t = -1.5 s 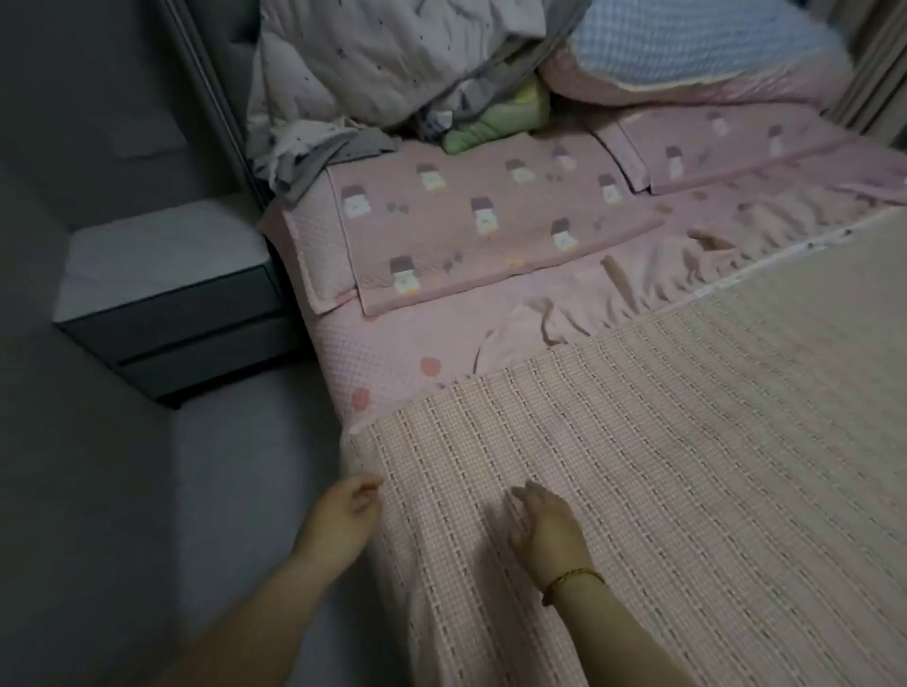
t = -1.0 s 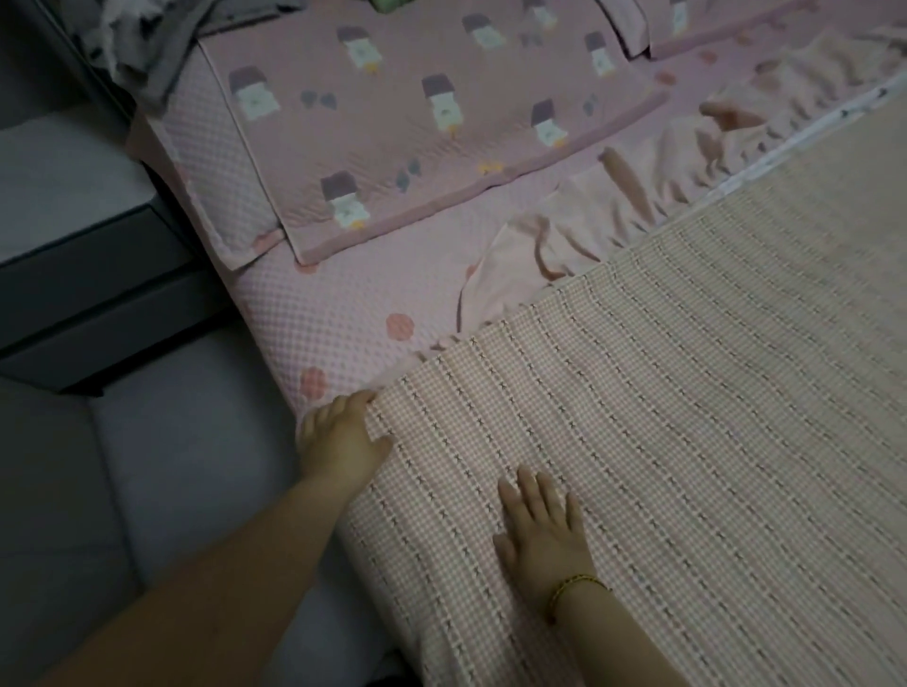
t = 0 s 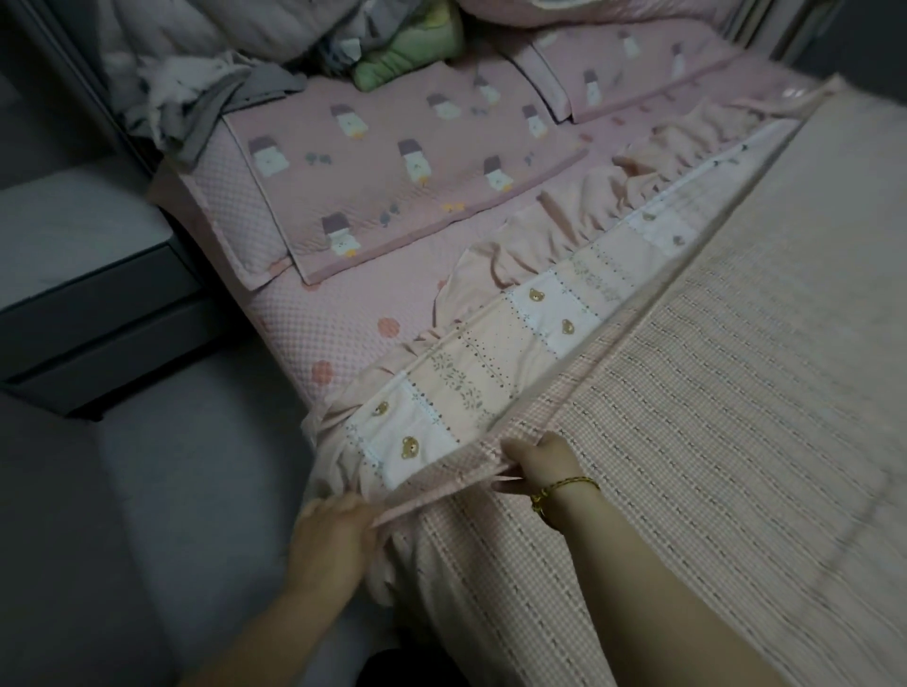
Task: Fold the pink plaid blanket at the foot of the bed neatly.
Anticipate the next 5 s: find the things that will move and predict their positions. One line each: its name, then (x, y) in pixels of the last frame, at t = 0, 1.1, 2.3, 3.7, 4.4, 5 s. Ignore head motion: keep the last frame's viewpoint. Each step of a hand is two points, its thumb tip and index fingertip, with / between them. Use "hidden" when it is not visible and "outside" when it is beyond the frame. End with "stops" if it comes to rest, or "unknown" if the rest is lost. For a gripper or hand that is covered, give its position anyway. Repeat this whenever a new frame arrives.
pink plaid blanket: (723, 411) outside outside outside outside outside
left hand: (377, 535)/(384, 551) outside outside outside outside outside
right hand: (498, 447)/(500, 447) outside outside outside outside outside

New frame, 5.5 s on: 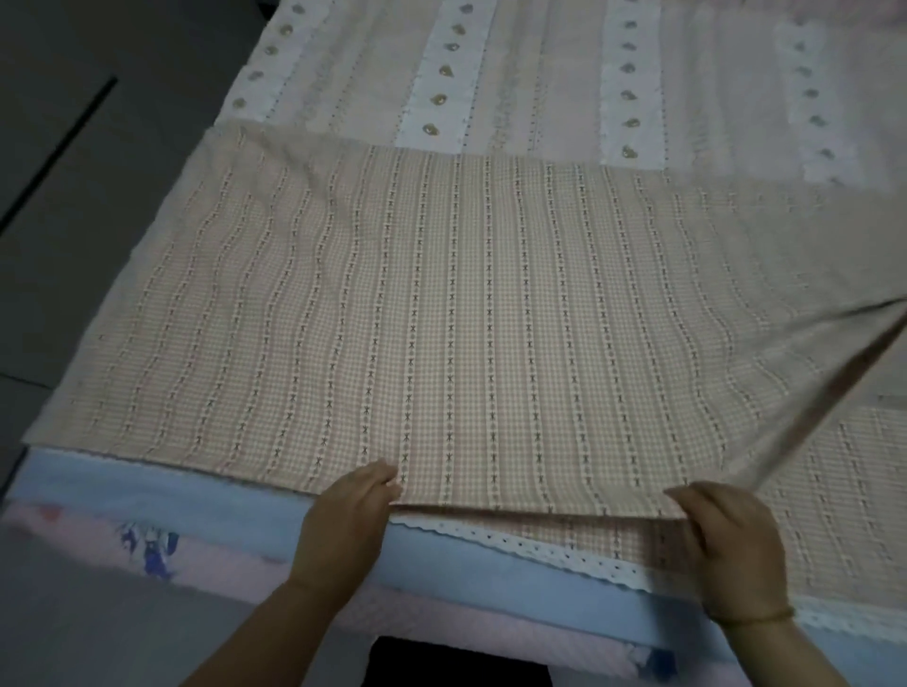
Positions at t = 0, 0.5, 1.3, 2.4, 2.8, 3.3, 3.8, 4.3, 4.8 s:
pink plaid blanket: (496, 340) (523, 361) (764, 371) (904, 412) outside outside outside outside outside
left hand: (387, 483)/(396, 475) (403, 504)/(397, 504) (776, 499)/(746, 502) outside outside outside outside outside outside
right hand: (683, 506)/(670, 496) (651, 567)/(641, 557) outside/(882, 397) outside outside outside outside outside outside

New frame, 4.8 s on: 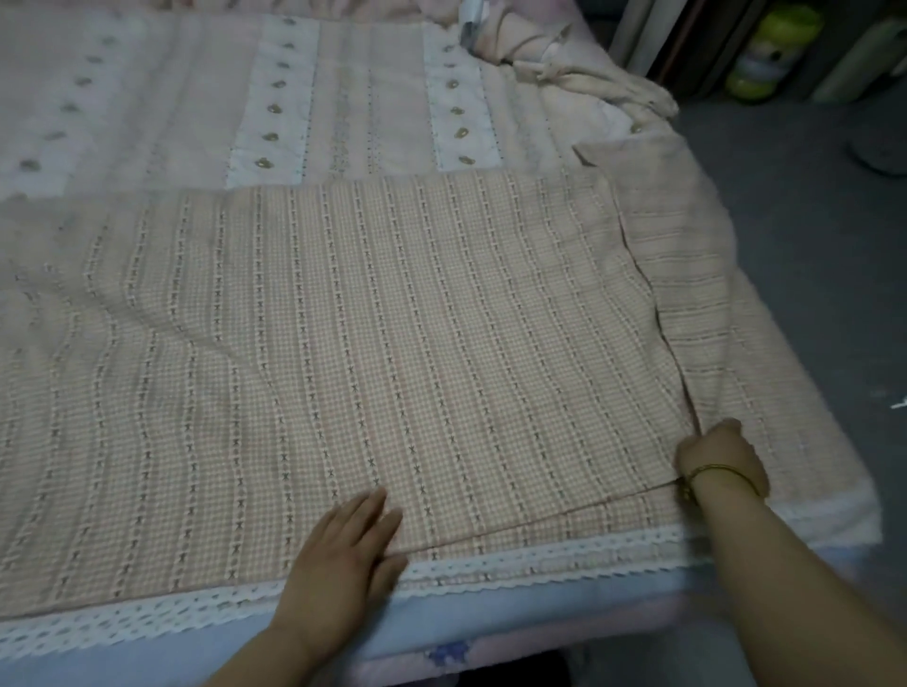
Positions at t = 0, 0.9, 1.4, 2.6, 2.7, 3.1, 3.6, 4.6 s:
pink plaid blanket: (368, 368) (591, 323) (592, 335) (601, 361) (606, 361) (664, 361) (682, 347) (469, 359)
left hand: (403, 528)/(388, 530) (701, 432)/(680, 425) (704, 460)/(678, 454) (736, 522)/(717, 505) (733, 532)/(728, 496) (809, 519)/(772, 524) (790, 517)/(762, 515) (501, 567)/(491, 554)
right hand: (698, 441)/(724, 432) (832, 314)/(818, 327) (870, 362)/(851, 370) (845, 440)/(875, 442) (838, 432)/(845, 433) outside (833, 434)/(824, 442) (593, 560)/(576, 552)

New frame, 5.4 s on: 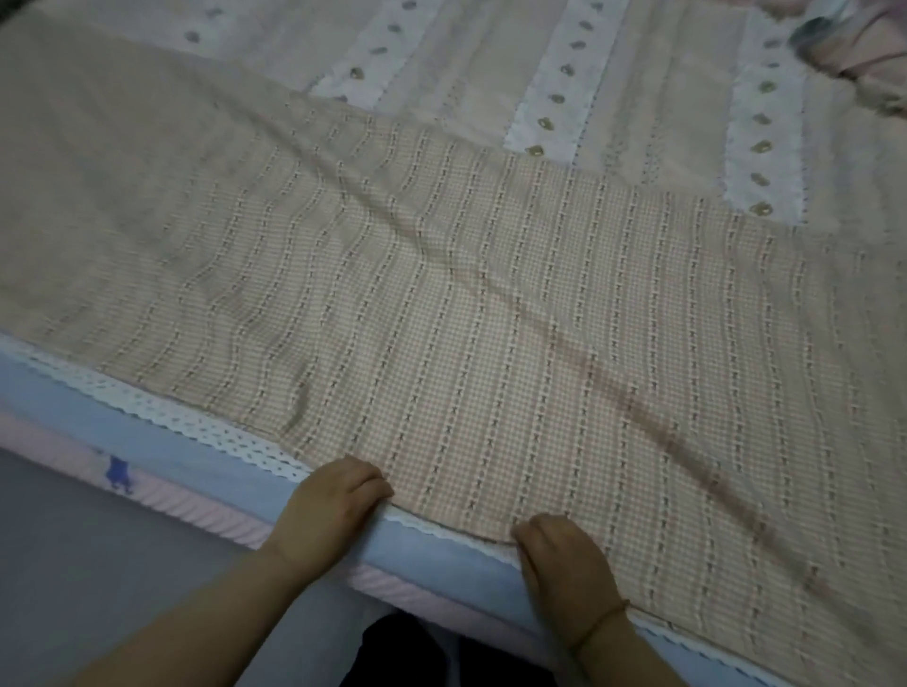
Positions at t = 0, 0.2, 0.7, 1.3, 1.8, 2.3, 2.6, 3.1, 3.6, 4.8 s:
pink plaid blanket: (453, 333) (433, 315) (292, 250) (169, 228) (319, 248) (393, 239) (383, 236) (200, 192) (41, 176) outside
left hand: (376, 493)/(392, 485) (359, 471)/(373, 445) (210, 384)/(220, 376) (44, 351)/(72, 355) (287, 223)/(294, 237) (325, 236)/(319, 220) (324, 233)/(320, 217) (180, 242)/(194, 242) outside outside
right hand: (529, 523)/(518, 524) (476, 524)/(473, 484) (275, 423)/(266, 397) (132, 356)/(165, 395) (430, 197)/(445, 194) (536, 133)/(548, 154) (521, 138)/(541, 119) (173, 226)/(240, 209) outside outside

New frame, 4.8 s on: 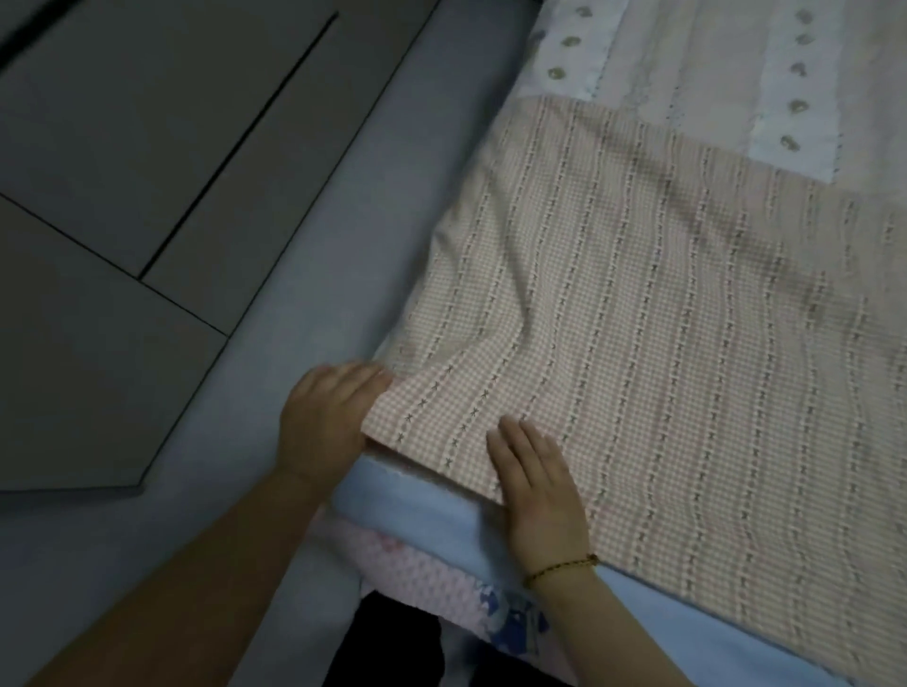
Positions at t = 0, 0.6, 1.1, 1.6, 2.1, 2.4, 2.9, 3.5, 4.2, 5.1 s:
pink plaid blanket: (645, 354) (619, 343) (712, 355) (691, 298) (637, 320) (668, 347) (636, 388) (498, 371) (490, 235) outside
left hand: (372, 403)/(382, 377) (309, 425)/(316, 435) (516, 356)/(509, 322) (448, 327)/(483, 325) (425, 437)/(484, 458) (423, 460)/(417, 447) (348, 471)/(352, 475) (290, 426)/(304, 436) (88, 290)/(204, 359) (514, 127)/(461, 140)
right hand: (506, 478)/(499, 425) (453, 421)/(461, 415) unknown

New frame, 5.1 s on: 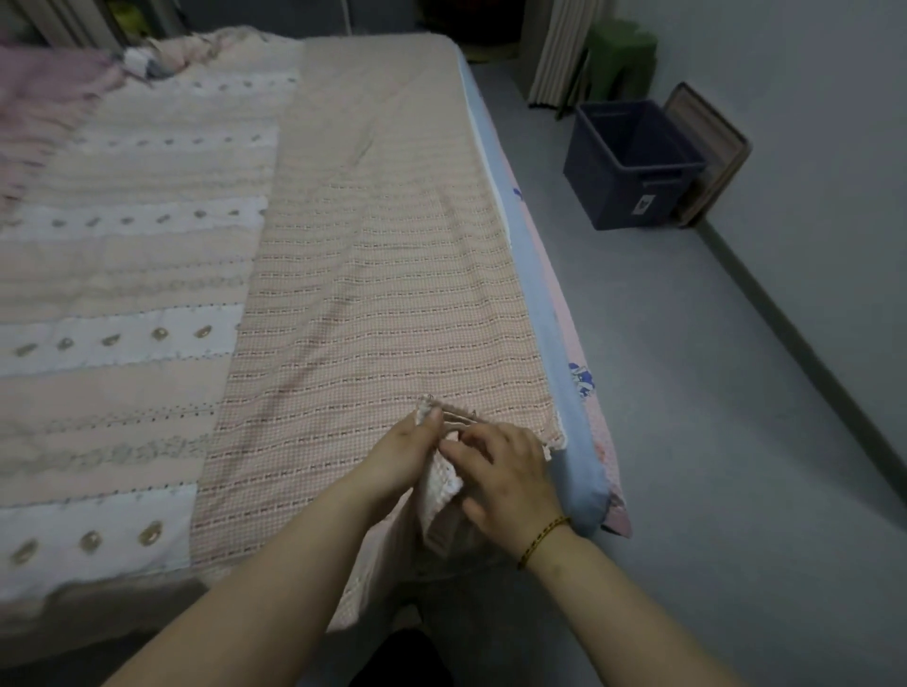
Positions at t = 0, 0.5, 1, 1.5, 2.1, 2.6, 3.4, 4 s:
pink plaid blanket: (376, 283) (370, 273) (370, 255) (354, 247) (349, 248) (344, 249) (364, 329) (312, 356)
left hand: (441, 407)/(468, 425) (424, 399)/(456, 420) (451, 380)/(454, 405) (410, 354)/(427, 381) (409, 362)/(415, 383) (400, 389)/(394, 392) (308, 542)/(252, 546) (355, 501)/(307, 506)
right hand: (452, 505)/(440, 438) (428, 440)/(423, 433) (442, 375)/(440, 384) (422, 364)/(424, 358) (419, 362)/(418, 365) (383, 376)/(379, 373) (324, 297)/(371, 328) (264, 259)/(310, 243)

